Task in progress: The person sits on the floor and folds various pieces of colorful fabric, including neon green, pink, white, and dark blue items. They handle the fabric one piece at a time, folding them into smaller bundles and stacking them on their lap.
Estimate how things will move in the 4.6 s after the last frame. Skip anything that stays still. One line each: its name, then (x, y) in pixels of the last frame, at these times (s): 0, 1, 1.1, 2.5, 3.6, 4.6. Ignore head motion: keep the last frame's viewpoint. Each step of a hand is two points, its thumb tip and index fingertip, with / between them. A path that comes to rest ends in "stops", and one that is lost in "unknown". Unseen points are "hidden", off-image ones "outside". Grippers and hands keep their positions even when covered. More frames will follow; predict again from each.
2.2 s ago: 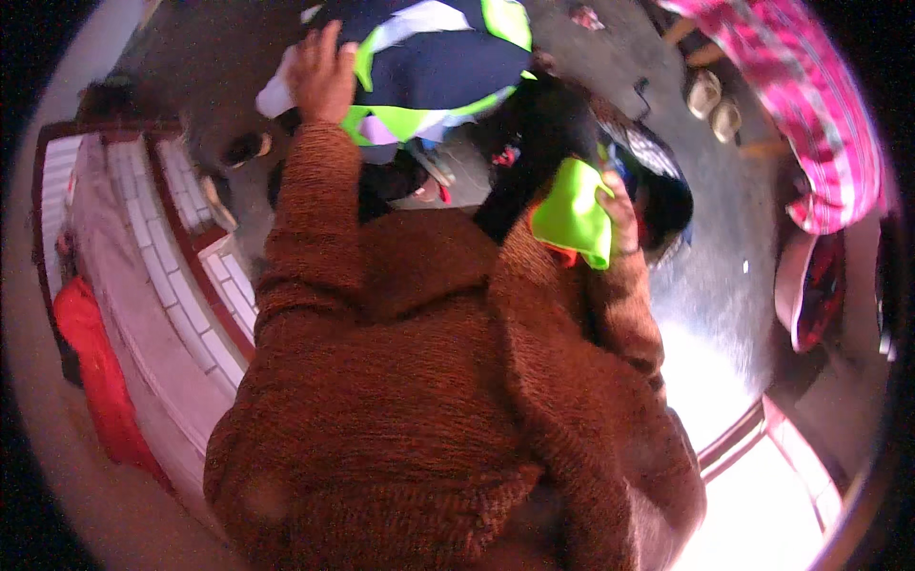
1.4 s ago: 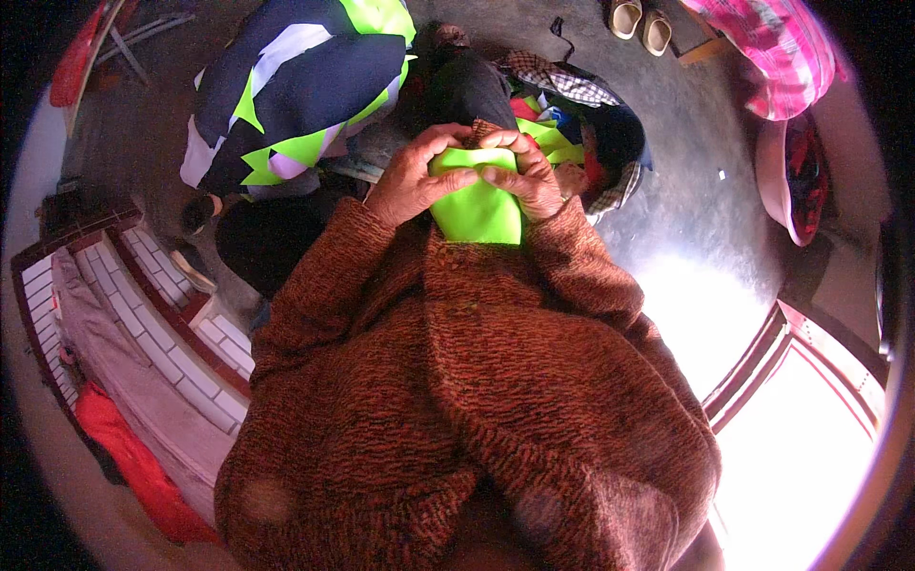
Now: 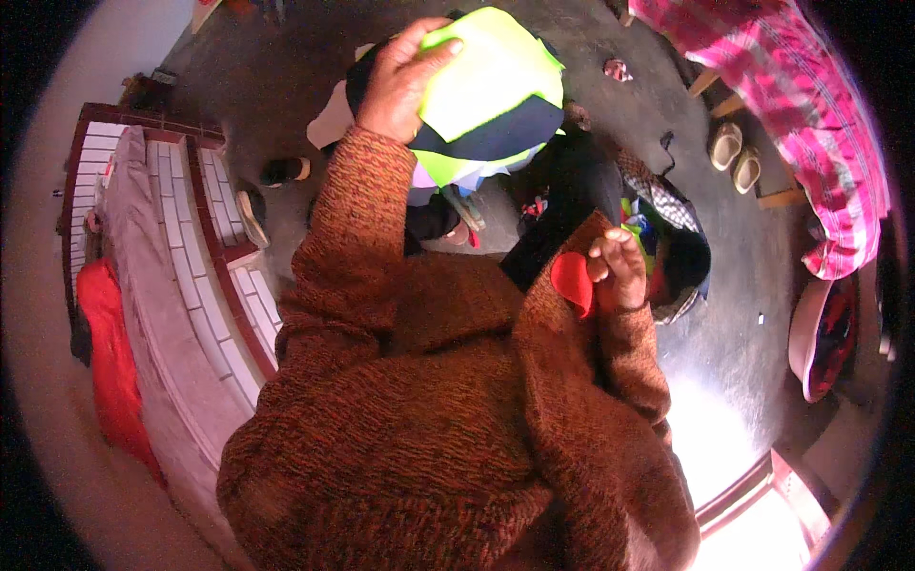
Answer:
wide neon green fabric piece: (486, 71) (373, 102) (368, 103) (467, 69) stops
red fabric strip: (573, 281) (573, 281) (573, 281) (522, 203) (401, 44) (427, 31)
left hand: (460, 53)/(462, 40) (448, 93)/(442, 54) (450, 92)/(442, 52) (488, 161)/(487, 161) (355, 43)/(349, 42) (442, 55)/(443, 28)
right hand: (611, 246)/(611, 234) (622, 243)/(615, 232) (615, 242)/(613, 229) (655, 243)/(642, 237) (650, 238)/(637, 236) (648, 271)/(639, 267)

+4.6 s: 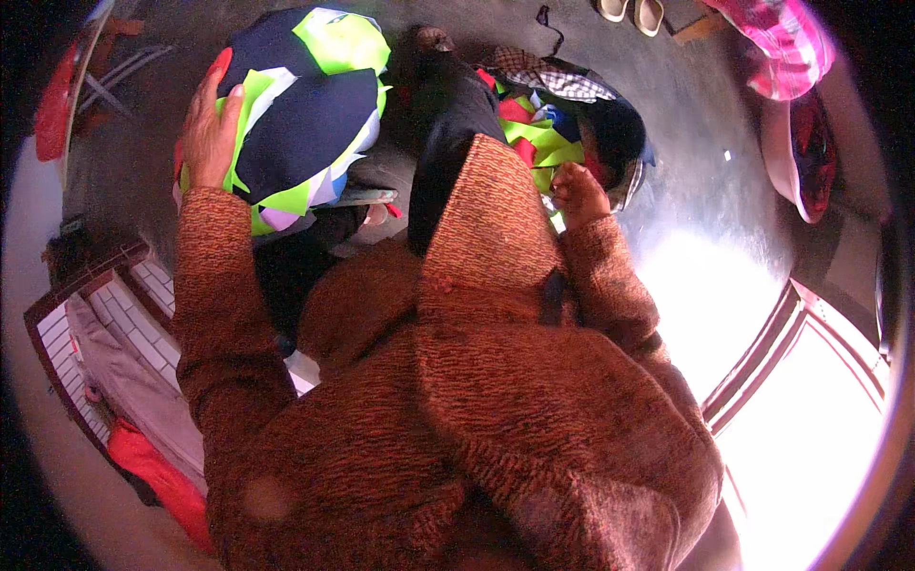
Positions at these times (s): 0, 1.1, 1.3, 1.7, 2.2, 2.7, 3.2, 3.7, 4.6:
pointed neon green fabric piece: hidden hidden hidden hidden (572, 125) (591, 90) (547, 48) (457, 158) (429, 136)
rounded neon green fabric piece: hidden hidden hidden hidden (602, 152) (644, 123) (610, 81) (492, 116) (437, 187)
beige floral fabric piece: hidden hidden hidden hidden (576, 176) (577, 146) (545, 142) (464, 197) (456, 230)
left hand: (235, 90)/(225, 62) (228, 101)/(223, 62) (231, 98)/(224, 60) (231, 97)/(226, 61) (231, 94)/(222, 67) (226, 96)/(220, 67) (242, 85)/(220, 71) (361, 135)/(343, 106) (443, 136)/(419, 111)
right hand: (576, 166)/(563, 166) (548, 182)/(542, 138) (550, 175)/(540, 144) (549, 184)/(549, 168) (575, 160)/(578, 142) (625, 126)/(610, 108) (585, 117)/(533, 75) (472, 177)/(454, 151) (437, 206)/(425, 187)

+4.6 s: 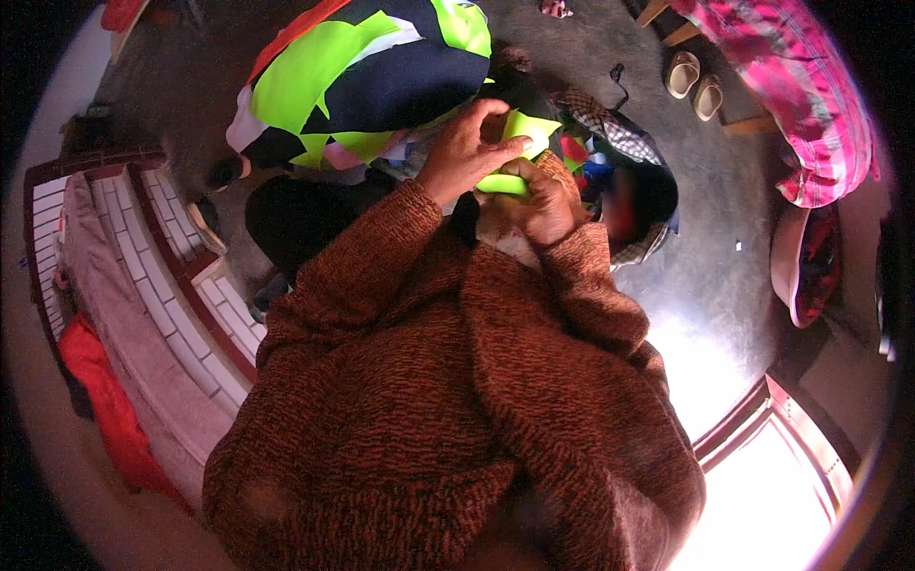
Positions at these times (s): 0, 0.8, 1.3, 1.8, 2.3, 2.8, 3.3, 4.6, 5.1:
pointed neon green fabric piece: (529, 133) (478, 89) (437, 11) (385, 9) (371, 21) stops
rounded neon green fabric piece: (502, 184) (494, 182) (495, 181) (495, 180) (517, 161) (545, 148) (597, 199) (509, 195) (378, 163)
beige floral fabric piece: (506, 228) (501, 218) (501, 208) (502, 210) (512, 208) (534, 212) (526, 218) (512, 270) (508, 223)
left hand: (526, 141)/(509, 113) (464, 73)/(463, 74) outside outside (461, 101)/(466, 85) (513, 181)/(518, 156) (509, 193)/(511, 187) (495, 152)/(497, 158) (408, 99)/(415, 108)
right hand: (496, 202)/(492, 180) (503, 202)/(501, 185) (508, 196)/(508, 183) (505, 197)/(506, 185) (515, 183)/(521, 168) (550, 161)/(538, 142) (628, 163)/(602, 151) (552, 174)/(540, 149) (495, 224)/(497, 201)

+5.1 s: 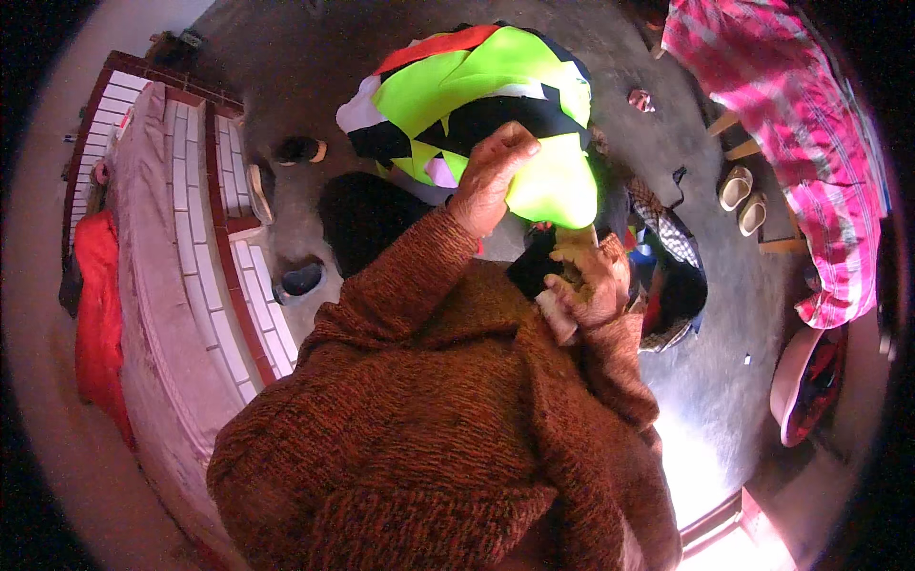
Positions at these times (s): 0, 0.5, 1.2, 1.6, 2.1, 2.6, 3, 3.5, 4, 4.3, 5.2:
rounded neon green fabric piece: (553, 183) (416, 52) (416, 87) (415, 95) (425, 98) stops
beige floral fabric piece: (572, 278) (570, 266) (577, 275) (578, 283) (580, 286) (580, 284) (579, 270) (567, 249) (573, 249) (582, 242) (596, 228)
left hand: (535, 146)/(535, 156) (357, 51)/(361, 51) (384, 85)/(370, 70) (432, 103)/(418, 75) (568, 280)/(557, 266) (559, 305)/(558, 290) (553, 242)/(556, 244) (539, 221)/(567, 221) (538, 220)/(537, 200) (548, 224)/(561, 198) (603, 231)/(587, 216)
right hand: (561, 276)/(567, 257) (560, 272)/(564, 264) (588, 260)/(583, 249) (646, 262)/(640, 253) (626, 280)/(636, 262) (612, 281)/(617, 271) (606, 282)/(617, 260) (587, 279)/(592, 245) (613, 254)/(614, 240) (633, 247)/(635, 237) (650, 248)/(654, 236)

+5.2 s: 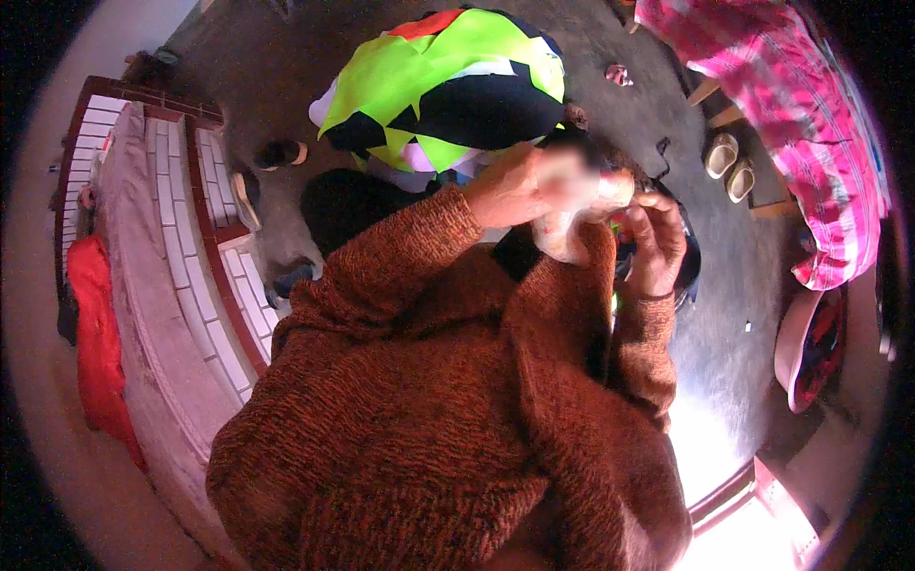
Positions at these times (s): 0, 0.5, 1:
beige floral fabric piece: (576, 197) (472, 54) (433, 43)
left hand: (583, 198)/(566, 185) (465, 9)/(471, 7) (396, 7)/(388, 3)
right hand: (634, 212)/(636, 200) (642, 233)/(643, 225) (642, 240)/(644, 236)

